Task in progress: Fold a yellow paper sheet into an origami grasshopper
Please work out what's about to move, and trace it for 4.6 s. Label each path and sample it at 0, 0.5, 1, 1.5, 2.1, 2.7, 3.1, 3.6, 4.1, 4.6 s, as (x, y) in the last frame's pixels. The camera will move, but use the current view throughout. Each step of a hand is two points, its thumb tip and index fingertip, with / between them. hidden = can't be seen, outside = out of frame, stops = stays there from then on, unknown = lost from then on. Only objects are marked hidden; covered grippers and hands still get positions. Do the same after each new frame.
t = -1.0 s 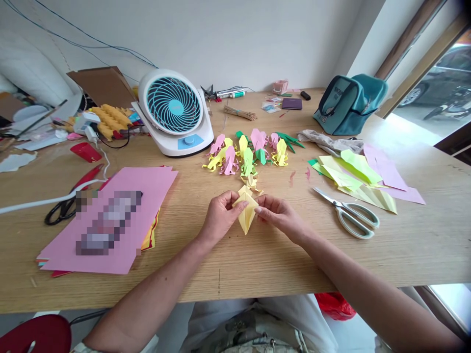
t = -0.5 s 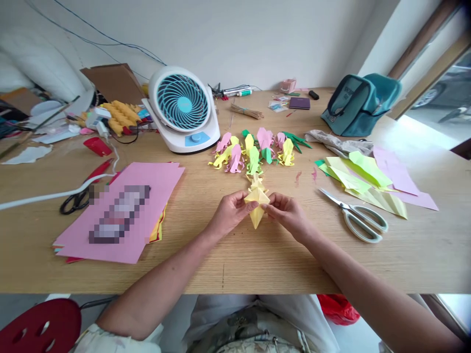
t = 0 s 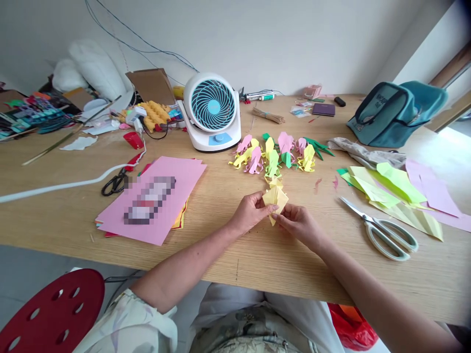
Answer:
yellow folded origami paper: (275, 203) (273, 208) (274, 210) (277, 215) (275, 220) (275, 207) (272, 210) (271, 218) (272, 215) (279, 217)
left hand: (282, 208)/(277, 201) (277, 205)/(265, 210) (279, 205)/(265, 208) (280, 207)/(269, 210) (284, 214)/(275, 205) (273, 203)/(269, 199) (268, 205)/(266, 201) (263, 221)/(266, 217) (263, 227)/(272, 221) (270, 240)/(272, 226)
right hand: (269, 217)/(276, 222) (268, 227)/(273, 226) (272, 233)/(281, 233) (276, 239)/(285, 240) (278, 215)/(284, 218) (290, 203)/(287, 202) (282, 217)/(282, 220) (280, 219)/(263, 212) (284, 221)/(276, 218) (300, 221)/(290, 218)

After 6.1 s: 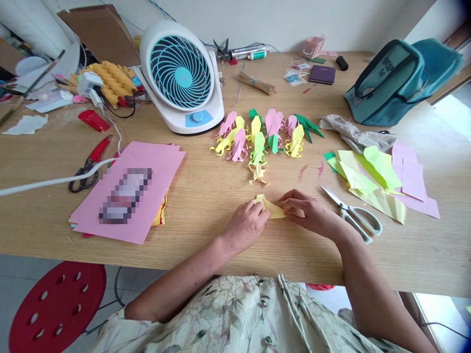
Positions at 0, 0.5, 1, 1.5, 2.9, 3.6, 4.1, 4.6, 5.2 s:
yellow folded origami paper: (271, 209) (272, 210) (270, 209) (267, 207) (255, 208) (247, 203) (248, 201) (252, 211) (254, 205)
left hand: (264, 219)/(264, 220) (270, 221)/(265, 222) (264, 219)/(264, 220) (263, 218)/(265, 219) (257, 210)/(256, 212) (253, 206)/(250, 207) (254, 204)/(254, 202) (254, 207)/(257, 206) (254, 210)/(258, 209)
right hand: (288, 215)/(286, 217) (290, 211)/(289, 215) (287, 209)/(283, 212) (285, 205)/(282, 208) (269, 203)/(265, 197) (265, 208)/(260, 206) (259, 208)/(256, 202) (253, 211)/(250, 203) (254, 210)/(248, 203)

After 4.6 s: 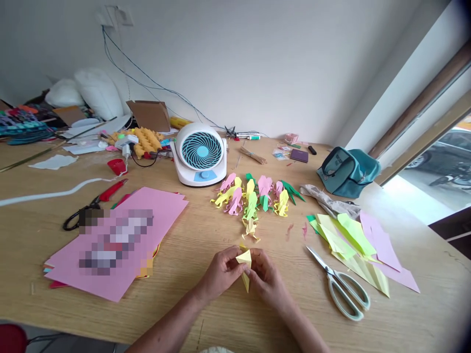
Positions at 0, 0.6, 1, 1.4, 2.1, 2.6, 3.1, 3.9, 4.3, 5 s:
yellow folded origami paper: (245, 267) (247, 261) (249, 263) (246, 262) (242, 270) (245, 276) stops
left hand: (247, 263)/(250, 262) (247, 266)/(250, 266) (243, 267)/(250, 269) (245, 262)/(249, 265) (247, 263)/(249, 251) (249, 266)/(251, 259) (247, 254)/(249, 258) (247, 255)/(252, 250) (247, 256)/(254, 246) (243, 256)/(249, 259)
right hand: (246, 267)/(243, 258) (247, 266)/(242, 258) (247, 272)/(241, 270) (246, 270)/(243, 273) (244, 271)/(240, 268) (246, 272)/(249, 278) (246, 272)/(247, 280) (244, 272)/(242, 277) (246, 271)/(245, 275) (249, 275)/(246, 276)

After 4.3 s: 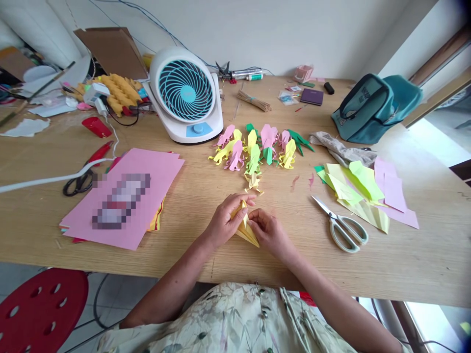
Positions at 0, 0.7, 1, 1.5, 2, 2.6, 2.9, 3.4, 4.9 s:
yellow folded origami paper: (245, 225) (244, 224) (243, 228) (241, 225) (246, 226) (256, 230) (256, 232) (257, 235) (257, 238)
left hand: (249, 208)/(256, 199) (245, 209)/(251, 211) (250, 215)/(256, 217) (251, 219)/(252, 219) (249, 227)/(254, 224) (256, 232)/(258, 231) (259, 234)/(259, 231) (262, 236)/(262, 231) (265, 241)/(261, 230)
right hand: (248, 221)/(247, 224) (251, 224)/(249, 225) (253, 226)/(253, 227) (255, 223)/(252, 215) (262, 224)/(258, 226) (266, 228)/(263, 231) (265, 229)/(264, 232) stops

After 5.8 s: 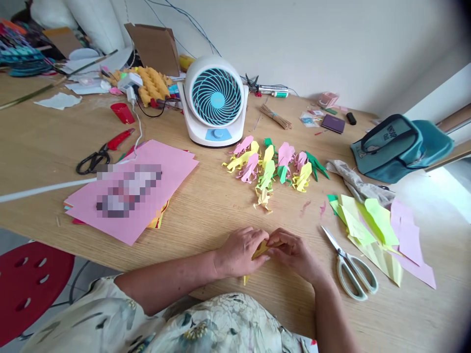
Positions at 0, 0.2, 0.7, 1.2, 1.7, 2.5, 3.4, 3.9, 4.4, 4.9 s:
left hand: (266, 257)/(266, 247) (267, 256)/(266, 245) (265, 257)/(269, 242) (266, 257)/(270, 239) (265, 254)/(269, 237) (266, 257)/(269, 243) (268, 255)/(270, 243) (268, 249)/(272, 235) (267, 246)/(272, 232) (264, 242)/(273, 229)
right hand: (267, 251)/(267, 251) (267, 251)/(267, 252) (269, 251)/(269, 248) (269, 248)/(268, 247) (268, 249)/(266, 245) (268, 254)/(264, 259) (272, 246)/(271, 248) (275, 241)/(271, 232) (276, 239)/(272, 228) (276, 233)/(275, 221)

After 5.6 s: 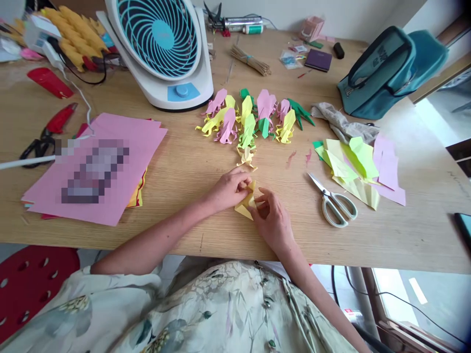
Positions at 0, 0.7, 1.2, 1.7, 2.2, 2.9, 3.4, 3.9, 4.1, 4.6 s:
yellow folded origami paper: (249, 202) (251, 202) (250, 203) (252, 203) (247, 207) (246, 204) (247, 206) (245, 207) stops
left hand: (246, 188)/(250, 189) (252, 190)/(257, 190) (253, 182)/(258, 185) (252, 183)/(258, 183) (260, 187)/(260, 178) (255, 183)/(260, 188) (254, 182)/(256, 187) (255, 182)/(255, 187) (255, 182)/(257, 187) (256, 185)/(260, 188)
right hand: (252, 207)/(257, 191) (263, 206)/(259, 198) (263, 208)/(259, 202) (264, 207)/(261, 200) (256, 215)/(249, 202) (253, 215)/(249, 201) (258, 212)/(254, 195) (258, 213)/(254, 191) (254, 214)/(252, 192) (249, 216)/(249, 193)

